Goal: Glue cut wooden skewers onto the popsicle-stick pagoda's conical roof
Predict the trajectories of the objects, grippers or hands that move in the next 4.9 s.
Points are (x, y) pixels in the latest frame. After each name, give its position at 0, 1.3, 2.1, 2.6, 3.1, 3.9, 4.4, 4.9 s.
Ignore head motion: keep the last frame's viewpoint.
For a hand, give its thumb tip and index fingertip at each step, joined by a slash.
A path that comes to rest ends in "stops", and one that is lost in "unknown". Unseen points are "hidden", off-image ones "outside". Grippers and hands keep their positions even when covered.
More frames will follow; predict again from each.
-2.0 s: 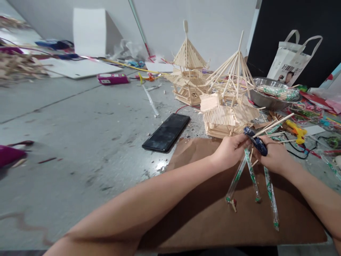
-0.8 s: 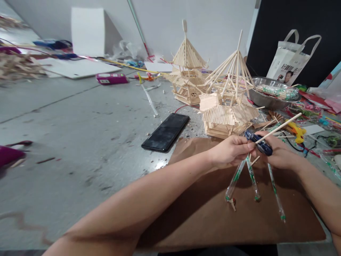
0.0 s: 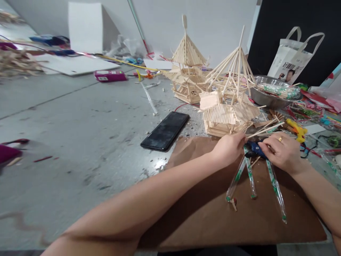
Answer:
blue pipe cutter: (255, 149) (255, 148) (262, 152) (259, 150) stops
wooden skewer: (264, 131) hidden hidden hidden (263, 129) (232, 90) (233, 85) (230, 83)
left hand: (246, 140)/(243, 147) (246, 149)/(243, 155) (253, 152)/(248, 159) (244, 149)/(245, 147) (249, 140)/(247, 146) (232, 99)/(232, 105) (234, 93)/(232, 101) (232, 95)/(229, 99)
right hand: (261, 145)/(261, 145) (253, 148)/(256, 149) (260, 142)/(259, 144) (256, 143)/(251, 130) (267, 135)/(274, 118) (266, 109)/(263, 107) (236, 71)/(240, 82) (230, 74)/(238, 76)

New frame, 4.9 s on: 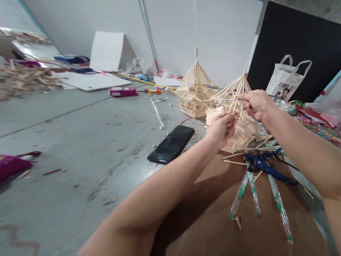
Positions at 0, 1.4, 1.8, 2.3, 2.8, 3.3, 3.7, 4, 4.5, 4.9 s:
wooden skewer: (235, 104) (233, 104) (233, 104) (233, 104) (233, 104) (233, 104) (233, 104) (233, 104) (245, 115) (270, 129)
left hand: (237, 113)/(234, 117) (235, 118)/(235, 115) (235, 118)/(235, 116) (236, 115)/(234, 116) (236, 112)/(234, 118) (236, 112)/(237, 118) (238, 119)/(234, 118) (237, 115)/(234, 117) (250, 126)/(242, 130) (263, 150)/(264, 150)
right hand: (235, 96)/(242, 98) (236, 93)/(243, 98) (236, 93)/(244, 97) (236, 93)/(243, 98) (234, 94)/(245, 98) (234, 95)/(244, 97) (234, 94)/(244, 98) (233, 94)/(244, 98) (252, 100)/(254, 111) (267, 144)/(263, 144)

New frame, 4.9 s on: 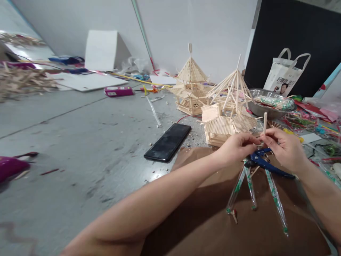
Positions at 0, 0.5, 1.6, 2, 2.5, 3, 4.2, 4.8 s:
blue pipe cutter: (262, 161) (262, 161) (279, 137) (271, 129) (275, 133) (257, 143) stops
wooden skewer: (265, 124) (256, 152) (248, 145) (250, 148) (252, 149) (247, 140) (246, 143) (246, 143)
left hand: (258, 146)/(259, 146) (252, 157)/(247, 166) (244, 151)/(244, 156) (247, 155)/(247, 163) (249, 154)/(246, 163) (244, 144)/(239, 155) (244, 147)/(240, 157) (243, 146)/(240, 153)
right hand: (262, 139)/(259, 140) (257, 153)/(256, 149) (283, 147)/(283, 143) (269, 142)/(262, 140) (266, 150)/(252, 143) (262, 156)/(254, 140) (259, 155)/(257, 148) (258, 156)/(257, 150)

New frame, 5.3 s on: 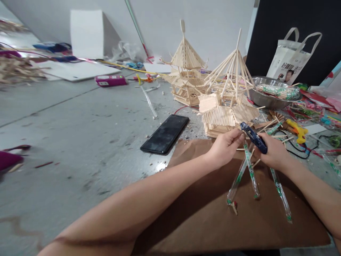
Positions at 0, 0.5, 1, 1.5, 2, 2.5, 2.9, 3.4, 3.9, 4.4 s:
blue pipe cutter: (254, 137) (257, 139) (257, 140) (253, 137) (256, 140) (256, 142) (256, 139) (266, 129) (254, 147) (253, 152)
wooden skewer: (243, 135) (246, 137) (246, 137) (243, 135) (246, 137) (247, 141) (246, 137) (247, 129) (240, 116) (233, 95)
left hand: (244, 137)/(246, 141) (248, 137)/(247, 146) (250, 138)/(244, 148) (245, 137)/(247, 140) (249, 139)/(243, 148) (250, 143)/(245, 151) (251, 139)/(244, 148) (248, 133)/(244, 140) (241, 124)/(244, 123) (235, 102)/(231, 110)
right hand: (257, 149)/(254, 139) (257, 148)/(256, 134) (258, 150)/(256, 141) (258, 149)/(255, 139) (257, 150)/(255, 136) (257, 152)/(255, 141) (256, 150)/(257, 144) (261, 141)/(262, 132) (257, 156)/(253, 139) (257, 121)/(256, 117)

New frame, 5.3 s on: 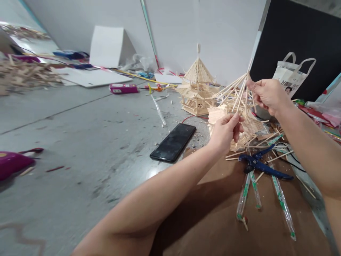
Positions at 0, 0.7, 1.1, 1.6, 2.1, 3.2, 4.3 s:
left hand: (240, 113)/(242, 122) (238, 110)/(240, 119) (242, 114)/(236, 118) stops
right hand: (244, 78)/(254, 92) (240, 95)/(245, 97) stops

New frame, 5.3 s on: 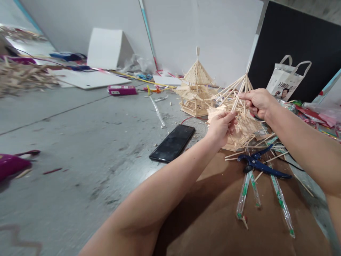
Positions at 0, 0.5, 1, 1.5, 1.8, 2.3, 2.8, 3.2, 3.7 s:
blue pipe cutter: (257, 162) (257, 162) (257, 162) (257, 162) (257, 162) (257, 162) (257, 162) (257, 162) (286, 137)
wooden skewer: (236, 103) (237, 102) (237, 102) (237, 102) (238, 104) (256, 113) (267, 140) (251, 143) (259, 154)
left hand: (238, 111)/(236, 116) (237, 110)/(235, 117) (239, 112)/(233, 118) (239, 111)/(233, 118) (240, 111)/(234, 119) (252, 125)/(247, 132) (261, 149)/(260, 159) (247, 148)/(249, 153) (253, 158)/(251, 166)
right hand: (239, 97)/(246, 98) (240, 89)/(247, 93) (240, 89)/(245, 92) (240, 89)/(247, 92) (239, 91)/(246, 95) (265, 98)/(265, 104) (266, 156)/(267, 154) (267, 168)/(268, 167) (282, 154)/(278, 151)

